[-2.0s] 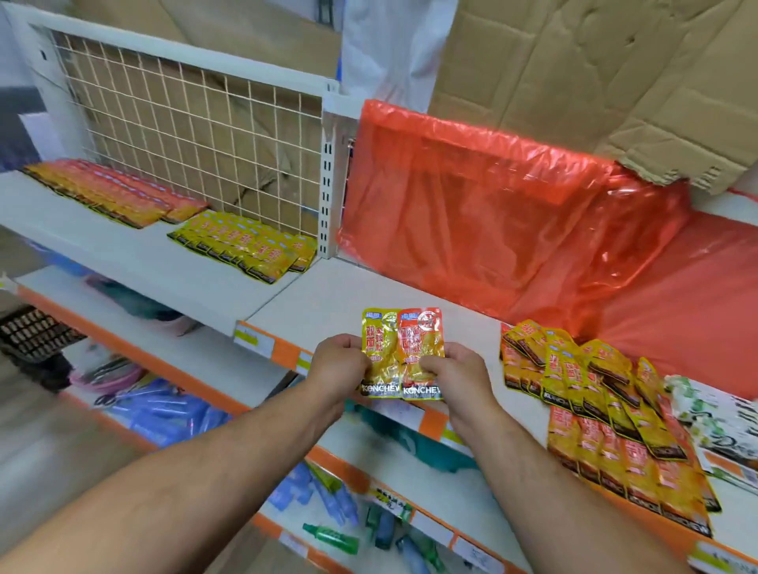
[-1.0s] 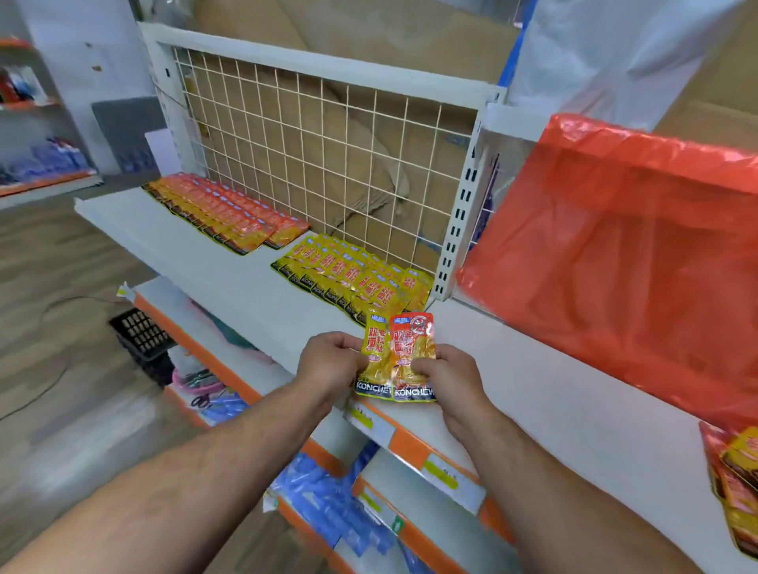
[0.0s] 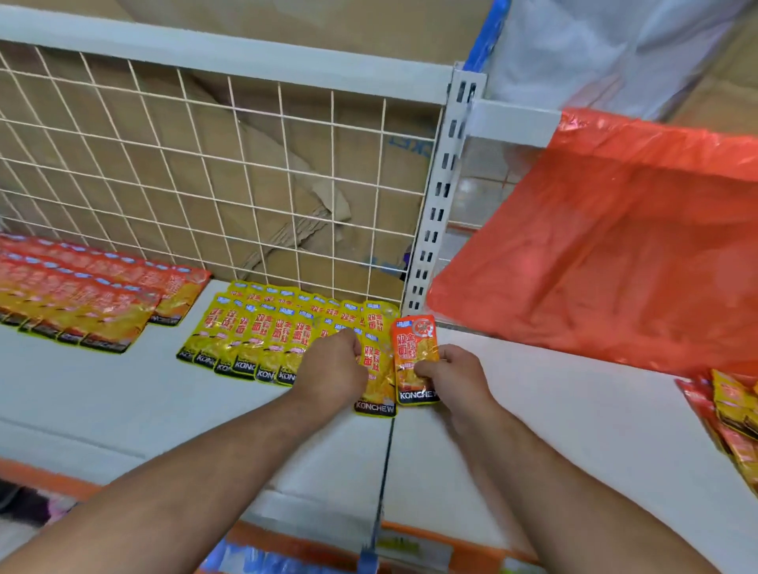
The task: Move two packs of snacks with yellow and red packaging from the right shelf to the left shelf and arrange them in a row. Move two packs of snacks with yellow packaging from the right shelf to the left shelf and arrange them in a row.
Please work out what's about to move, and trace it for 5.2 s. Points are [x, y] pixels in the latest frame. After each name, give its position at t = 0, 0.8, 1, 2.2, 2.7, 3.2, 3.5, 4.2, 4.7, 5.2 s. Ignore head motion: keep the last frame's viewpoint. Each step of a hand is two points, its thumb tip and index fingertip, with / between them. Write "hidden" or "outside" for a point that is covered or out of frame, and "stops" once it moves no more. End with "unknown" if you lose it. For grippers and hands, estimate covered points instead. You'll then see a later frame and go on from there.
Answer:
red snack pack: [416, 360] [405, 391] [370, 405] [106, 356] [131, 319] [140, 317] [136, 314] [138, 321] stops
left hand: [357, 368]/[358, 356] [348, 386]/[352, 353] [315, 417]/[320, 363] [9, 367]/[34, 321] [34, 335]/[62, 299] [28, 341]/[52, 301] [6, 341]/[33, 299] [43, 413]/[79, 357] [167, 572]/[217, 477] outside
right hand: [414, 372]/[414, 362] [403, 404]/[407, 394] [371, 418]/[373, 408] [104, 366]/[106, 362] [135, 319]/[141, 316] [143, 314]/[163, 315] [140, 318]/[159, 312] [69, 440]/[144, 396] outside/[289, 532] outside

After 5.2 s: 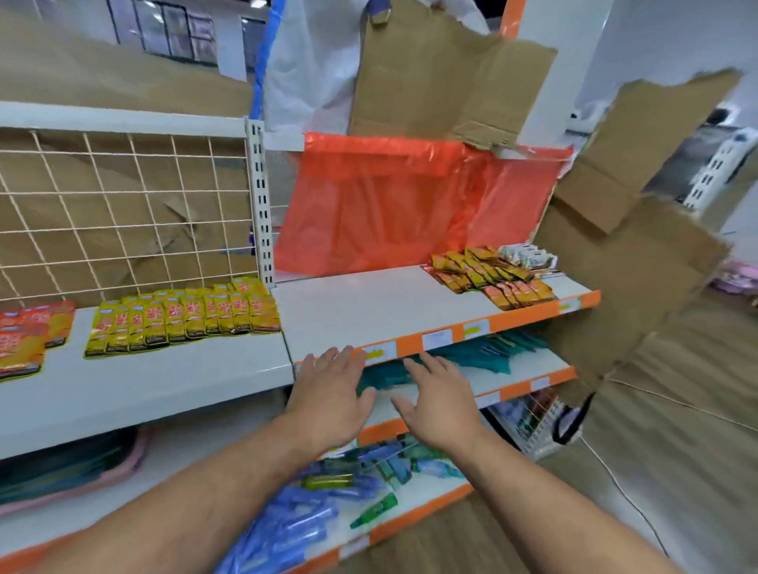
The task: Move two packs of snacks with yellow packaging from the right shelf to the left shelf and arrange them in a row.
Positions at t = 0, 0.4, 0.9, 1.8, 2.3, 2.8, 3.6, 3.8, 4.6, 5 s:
yellow snack pack: hidden hidden hidden [494, 246] [489, 246] [487, 252] [482, 250] [479, 248] [446, 266] [391, 298]
yellow snack pack: hidden hidden hidden [507, 250] [504, 247] [499, 255] [495, 260] [492, 254] [455, 260] [402, 292]
left hand: [374, 384]/[364, 344] [449, 365]/[440, 333] [495, 309]/[489, 287] [502, 256]/[485, 253] [495, 250]/[486, 262] [484, 258]/[474, 261] [476, 255]/[472, 252] [476, 253]/[471, 251] [441, 280]/[443, 272] [392, 311]/[388, 305]
right hand: [394, 391]/[408, 354] [461, 373]/[471, 343] [502, 319]/[511, 302] [507, 259]/[508, 255] [500, 253]/[501, 261] [502, 258]/[502, 258] [491, 259]/[491, 253] [494, 254]/[493, 245] [456, 269]/[455, 264] [406, 300]/[406, 293]

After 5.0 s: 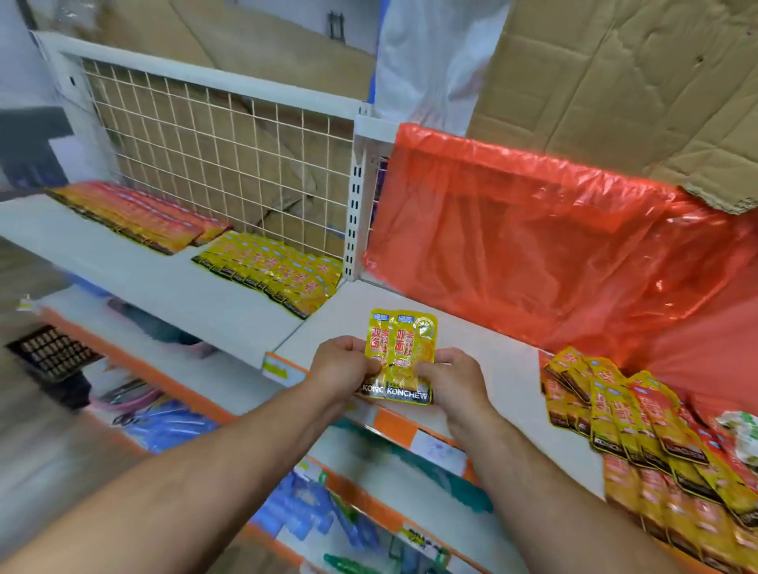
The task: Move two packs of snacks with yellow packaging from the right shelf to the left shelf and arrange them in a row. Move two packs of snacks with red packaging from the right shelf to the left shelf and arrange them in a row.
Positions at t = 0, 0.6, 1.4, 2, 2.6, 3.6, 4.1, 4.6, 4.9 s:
yellow snack pack: [379, 353] [267, 320] [197, 261] stops
yellow snack pack: [410, 356] [297, 320] [217, 261] [210, 257] [209, 261] [209, 268] stops
left hand: [378, 370]/[375, 359] [261, 334]/[265, 329] [185, 265]/[189, 263] [195, 260]/[187, 259] [181, 255]/[192, 246] [194, 263]/[215, 255] [234, 296]/[263, 275] [337, 397]/[363, 358] [403, 439]/[433, 401]
right hand: [413, 370]/[419, 362] [296, 327]/[303, 323] [222, 270]/[230, 265] [211, 265]/[217, 261] [215, 264]/[218, 268] [212, 271]/[229, 272] [246, 318]/[278, 313] [352, 422]/[398, 408] [422, 462]/[472, 447]

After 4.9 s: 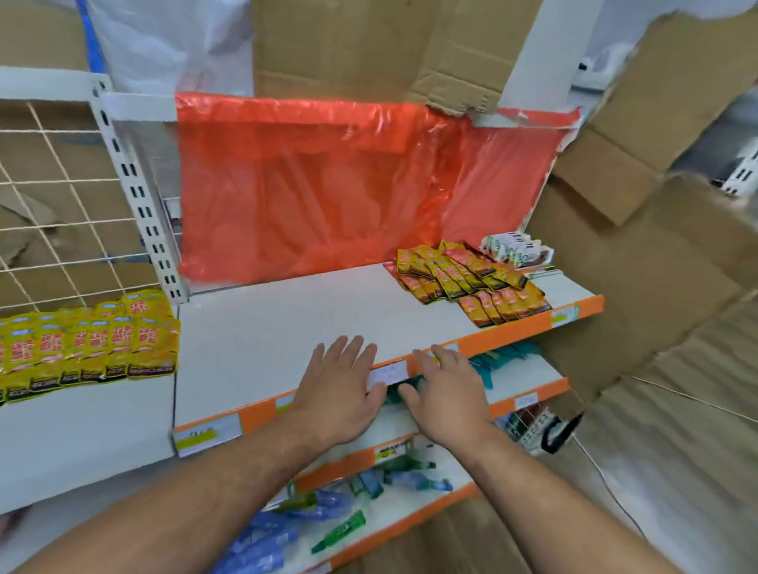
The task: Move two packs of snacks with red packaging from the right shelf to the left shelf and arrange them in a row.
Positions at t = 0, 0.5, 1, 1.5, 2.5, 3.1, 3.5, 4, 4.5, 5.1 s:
red snack pack: [474, 310] [474, 310] [464, 309] [454, 307] [431, 310] [361, 332] [213, 396] outside outside outside
red snack pack: [488, 307] [488, 307] [479, 303] [471, 300] [448, 311] [391, 324] [251, 381] outside outside outside
left hand: [380, 379]/[370, 340] [458, 315]/[451, 290] [477, 307]/[469, 302] [474, 313]/[458, 320] [442, 309]/[436, 305] [367, 341]/[368, 335] [219, 402]/[222, 394] outside outside outside
right hand: [398, 383]/[414, 348] [463, 327]/[476, 303] [478, 312]/[486, 297] [471, 315]/[469, 321] [443, 314]/[456, 307] [392, 324]/[390, 326] [256, 385]/[255, 384] outside outside outside

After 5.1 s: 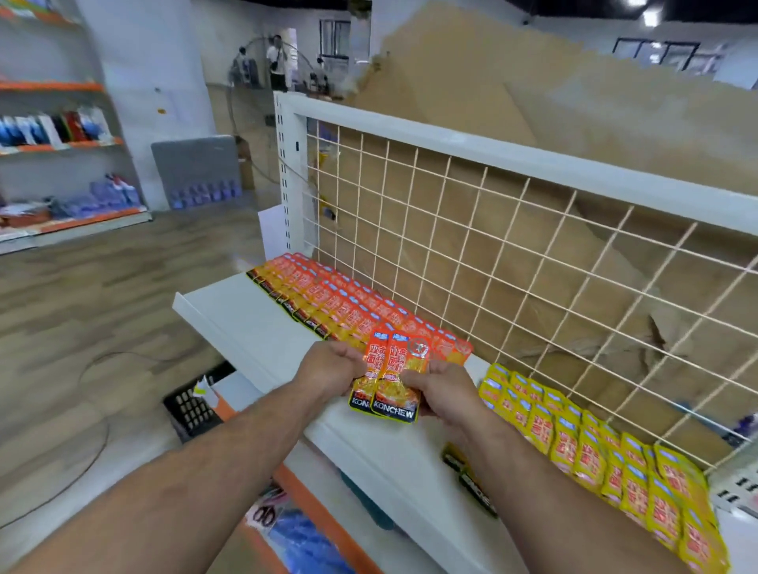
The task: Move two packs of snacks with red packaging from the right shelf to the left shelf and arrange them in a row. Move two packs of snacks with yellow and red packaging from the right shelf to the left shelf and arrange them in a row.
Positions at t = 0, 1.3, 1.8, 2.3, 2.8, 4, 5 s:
red snack pack: [371, 370] [247, 275] [251, 279] [250, 276] [247, 275] [247, 275] hidden
red snack pack: [400, 376] [253, 273] [242, 267] [239, 269] [244, 268] [245, 272] hidden
left hand: [364, 367]/[364, 366] [240, 265]/[240, 269] [245, 269]/[239, 272] [241, 261]/[235, 264] [234, 251]/[245, 248] [276, 316]/[308, 303] outside
right hand: [396, 377]/[406, 380] [260, 278]/[263, 284] [259, 286]/[256, 284] [259, 290]/[258, 285] [262, 278]/[267, 283] [276, 330]/[315, 320] outside

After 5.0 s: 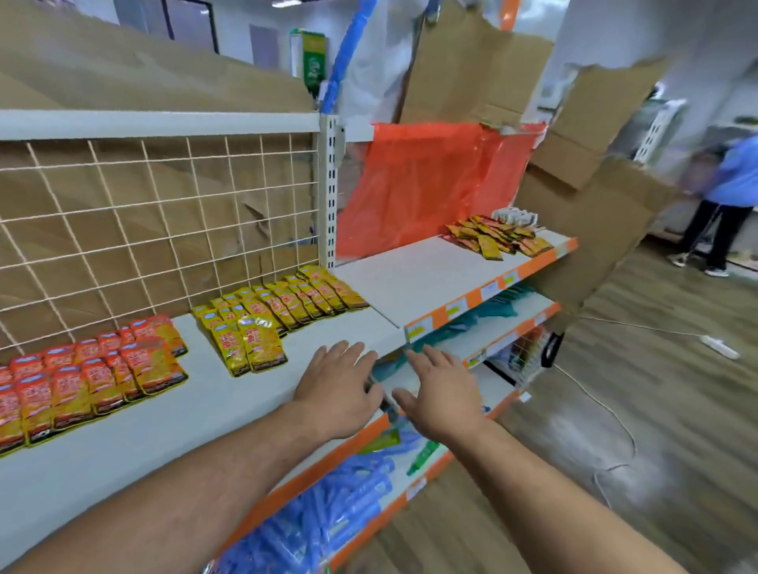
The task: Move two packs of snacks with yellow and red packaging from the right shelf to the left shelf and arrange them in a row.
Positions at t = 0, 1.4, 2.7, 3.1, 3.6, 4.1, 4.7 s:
yellow snack pack: [489, 247] [489, 247] [487, 251] [490, 247] [480, 250] [466, 277] [392, 309]
red snack pack: hidden [537, 235] [503, 252] [506, 246] [506, 239] [489, 262] [421, 290]
left hand: [382, 378]/[376, 344] [523, 248]/[502, 248] [486, 255]/[481, 250] [483, 254]/[482, 246] [478, 258]/[478, 254] [465, 286]/[464, 284] [391, 315]/[391, 316]
right hand: [394, 383]/[409, 343] [525, 258]/[521, 244] [506, 257]/[500, 249] [505, 252]/[510, 243] [494, 246]/[507, 242] [472, 272]/[475, 270] [409, 299]/[414, 294]

